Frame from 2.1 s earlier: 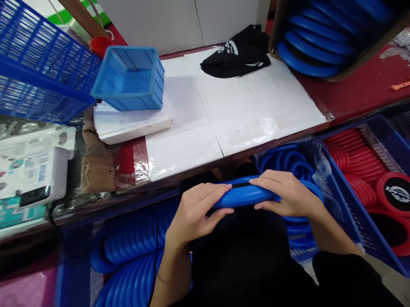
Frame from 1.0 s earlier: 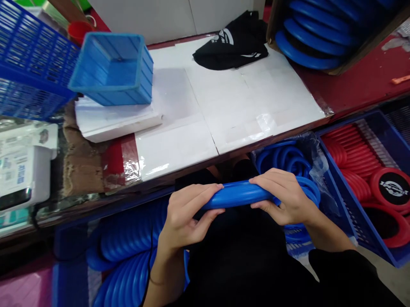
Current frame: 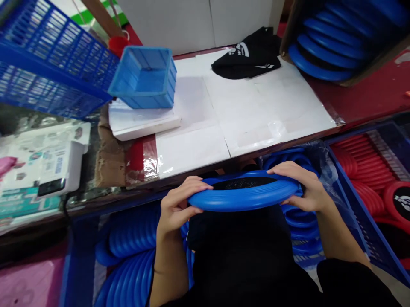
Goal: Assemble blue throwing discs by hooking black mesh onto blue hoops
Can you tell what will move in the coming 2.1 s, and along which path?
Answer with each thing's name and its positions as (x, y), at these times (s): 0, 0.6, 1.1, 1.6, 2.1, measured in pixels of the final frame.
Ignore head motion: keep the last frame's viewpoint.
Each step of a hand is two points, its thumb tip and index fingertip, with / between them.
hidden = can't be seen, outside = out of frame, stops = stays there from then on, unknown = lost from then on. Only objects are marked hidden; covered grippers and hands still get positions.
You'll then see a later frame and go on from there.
blue disc with black mesh: (243, 192) (253, 185) (248, 186) (253, 185) (247, 187)
left hand: (206, 211)/(208, 189) (246, 191)/(250, 179) (233, 193)/(233, 180) (245, 193)/(251, 177) (228, 198)/(230, 183)
right hand: (277, 203)/(270, 173) (261, 194)/(258, 176) (264, 199)/(260, 177) (260, 195)/(259, 181) (257, 201)/(258, 173)

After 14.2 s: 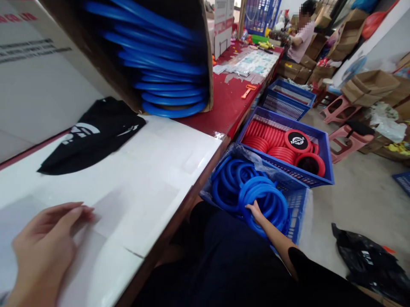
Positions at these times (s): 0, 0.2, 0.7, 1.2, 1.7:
bunch of blue hoops: (260, 198) (260, 198) (260, 194) (257, 171) (209, 181)
left hand: (89, 209)/(80, 205) (88, 214)/(80, 210) (87, 213)/(82, 209) (83, 212)/(85, 211) (57, 215)/(85, 208)
right hand: (246, 199)/(247, 200) (239, 198)/(242, 195) (255, 185)/(252, 186) (283, 172)/(265, 157) (194, 106)/(142, 107)

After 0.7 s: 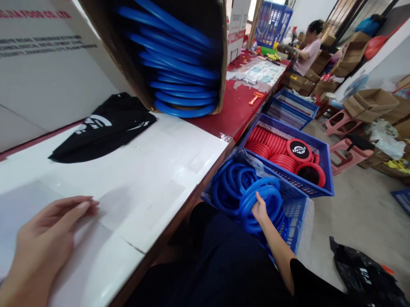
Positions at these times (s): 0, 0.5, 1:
bunch of blue hoops: (260, 200) (260, 176) (221, 180)
left hand: (94, 203)/(88, 199) (91, 202)/(91, 202) (68, 202)/(92, 198)
right hand: (256, 190)/(253, 191) (287, 178)/(270, 163) (229, 108)/(183, 105)

